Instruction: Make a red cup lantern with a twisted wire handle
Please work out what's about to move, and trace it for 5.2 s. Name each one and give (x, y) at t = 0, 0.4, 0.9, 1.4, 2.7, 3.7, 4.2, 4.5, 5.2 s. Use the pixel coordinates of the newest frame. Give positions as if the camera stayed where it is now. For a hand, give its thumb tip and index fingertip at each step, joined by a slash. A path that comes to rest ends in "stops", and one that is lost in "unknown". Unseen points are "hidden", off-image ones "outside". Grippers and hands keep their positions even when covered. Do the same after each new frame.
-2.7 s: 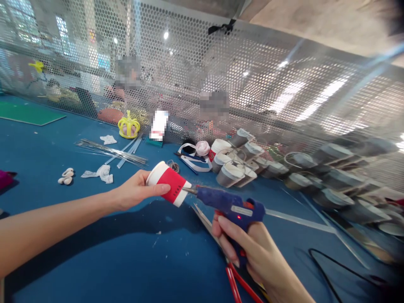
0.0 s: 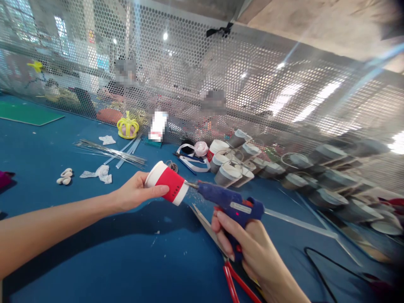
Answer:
red and white paper cup: (167, 183) (168, 183) (168, 182) (168, 184) (167, 181) (168, 185) (162, 191) (157, 188) (151, 185)
blue hot glue gun: (234, 204) (231, 209) (233, 206) (236, 207) (231, 208) (231, 195) (232, 195) (223, 200) (224, 202)
left hand: (170, 189)/(173, 191) (169, 186)/(172, 187) (170, 187)/(173, 189) (170, 188)/(174, 190) (170, 187)/(173, 188) (166, 186)/(172, 190) (165, 179)/(164, 185) (159, 173)/(151, 182) (156, 167)/(148, 176)
right hand: (215, 210)/(214, 230) (211, 214)/(213, 234) (215, 212)/(214, 232) (217, 213)/(214, 232) (213, 214)/(213, 235) (220, 199)/(219, 202) (228, 197)/(229, 210) (225, 203)/(229, 210) (170, 158)/(172, 156)

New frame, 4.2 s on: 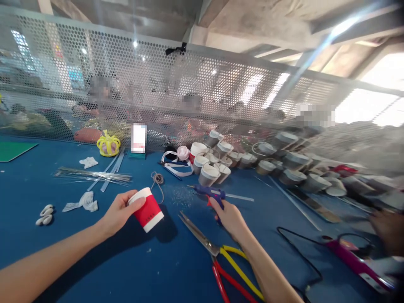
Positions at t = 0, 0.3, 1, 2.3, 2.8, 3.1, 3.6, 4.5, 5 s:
red and white paper cup: (146, 210) (142, 207) (136, 206) (138, 217) stops
grey cord with coiled end: (158, 182) (158, 182) (155, 184) (149, 208) (149, 207) (146, 208) (146, 206) (148, 206) (150, 206)
left hand: (147, 198)/(148, 202) (142, 193)/(135, 202) (138, 186)/(132, 197) (146, 200)/(144, 201) (137, 205)/(142, 204) (135, 208)/(139, 209) (138, 219)/(138, 219) (139, 227)/(139, 220) (139, 229)/(139, 221)
right hand: (210, 198)/(213, 210) (209, 204)/(214, 209) (154, 169)/(156, 167) (158, 213)/(157, 220) (154, 220)/(148, 222) (150, 224)/(145, 230) (152, 226)/(146, 230) (153, 228)/(147, 229) (153, 228)/(150, 230)

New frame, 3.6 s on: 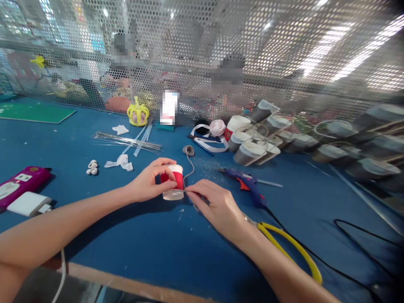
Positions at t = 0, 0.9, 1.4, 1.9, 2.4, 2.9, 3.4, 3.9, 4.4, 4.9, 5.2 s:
red and white paper cup: (173, 183) (174, 182) (175, 182) (175, 182) (175, 183) (175, 183) (174, 183) (173, 182) (181, 173) (186, 177) (184, 178)
grey cord with coiled end: (191, 170) (191, 171) (192, 171) (192, 171) (192, 172) (193, 170) (194, 170) (195, 170) (200, 170) (201, 168) (205, 168)
left hand: (176, 183)/(175, 183) (176, 191)/(176, 185) (177, 192)/(177, 185) (177, 192)/(176, 186) (177, 192)/(178, 184) (175, 191)/(179, 179) (176, 192)/(179, 167) (175, 192)/(177, 161) (184, 190)/(170, 149) (185, 189)/(179, 167) (186, 163)/(182, 163)
right hand: (190, 192)/(184, 194) (190, 193)/(184, 194) (190, 194)/(186, 196) (191, 196)/(187, 200) (191, 197)/(186, 201) (189, 198)/(185, 201) (188, 198)/(182, 200) (187, 198)/(181, 197) (204, 182)/(197, 184) (210, 179)/(203, 181) (211, 182)/(203, 180)

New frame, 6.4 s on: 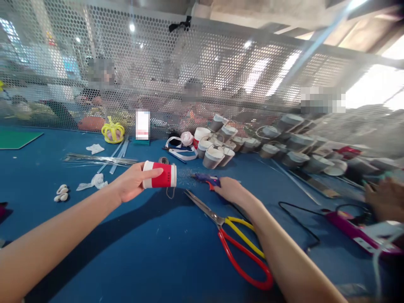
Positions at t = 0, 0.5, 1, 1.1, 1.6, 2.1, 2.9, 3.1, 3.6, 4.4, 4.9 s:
red and white paper cup: (160, 175) (158, 166) (155, 166) (156, 167) (159, 169) (158, 169) (158, 171) stops
blue hot glue gun: (211, 181) (212, 170) (218, 181) (217, 184) stops
grey cord with coiled end: (170, 192) (164, 183) (159, 182) (159, 182) (159, 182) (159, 182) (157, 182) (158, 182) (157, 183) (160, 161) (161, 160)
left hand: (164, 170)/(165, 168) (162, 165)/(162, 163) (159, 168)/(159, 162) (160, 169)/(159, 163) (161, 169)/(161, 165) stops
right hand: (216, 185)/(218, 188) (216, 180)/(217, 177) (198, 187)/(199, 191) (197, 189)/(198, 194) (197, 189)/(201, 201) (197, 190)/(203, 204) (198, 190)/(202, 205) (198, 190)/(203, 205) (197, 191)/(201, 205) (198, 189)/(199, 201) (198, 190)/(200, 201)

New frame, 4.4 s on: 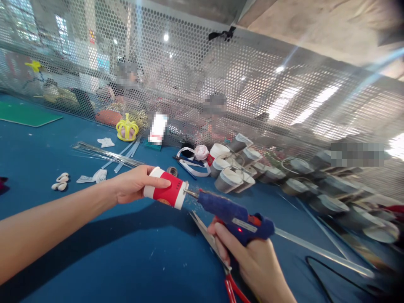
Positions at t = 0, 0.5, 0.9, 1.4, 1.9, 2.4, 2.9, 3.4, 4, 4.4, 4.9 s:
red and white paper cup: (167, 188) (167, 187) (167, 186) (168, 187) (168, 185) (174, 188) (180, 214) (174, 212) (169, 214) (167, 214) (161, 191)
blue hot glue gun: (238, 220) (235, 219) (237, 220) (240, 220) (234, 220) (244, 207) (231, 210) (221, 212) (214, 216) (212, 216) (225, 215)
grey cord with coiled end: (172, 173) (172, 172) (173, 172) (174, 172) (175, 171) (178, 171) (182, 180) (179, 181) (175, 181) (174, 181) (173, 176)
left hand: (173, 184)/(171, 181) (172, 185)/(169, 179) (172, 187)/(170, 180) (171, 185)/(170, 179) (171, 185)/(170, 178) (175, 183)/(176, 187) (183, 230)/(186, 220) (183, 225)/(181, 216) (184, 217)/(181, 212) (181, 213)/(180, 209) (173, 186)/(170, 187)
right hand: (212, 219)/(209, 234) (211, 220)/(209, 233) (211, 221)/(209, 233) (213, 222)/(210, 234) (210, 223)/(208, 234) (230, 208)/(220, 207) (212, 213)/(205, 208) (202, 217)/(195, 219) (198, 224)/(196, 235) (197, 224)/(192, 228) (206, 220)/(203, 224)

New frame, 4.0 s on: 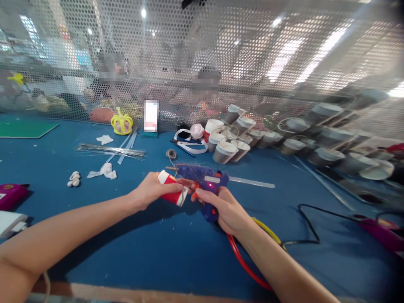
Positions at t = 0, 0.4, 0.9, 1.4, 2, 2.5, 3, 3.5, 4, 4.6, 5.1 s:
red and white paper cup: (172, 189) (170, 189) (162, 171) (160, 169) (161, 169) stops
blue hot glue gun: (208, 180) (207, 181) (219, 178) (215, 185) (215, 188) (216, 187) (215, 183) (216, 181) (213, 184) (216, 178) (215, 183)
left hand: (184, 187)/(182, 185) (182, 185)/(181, 183) (171, 164)/(169, 167) stops
right hand: (195, 189)/(195, 198) (194, 190)/(192, 194) (202, 185)/(202, 190) (200, 196)/(201, 202) (205, 200)/(200, 201) (206, 199)/(198, 200) (201, 189)/(205, 201) (200, 185)/(204, 197) (199, 189)/(202, 202) (201, 185)/(203, 197) (199, 187)/(204, 201)

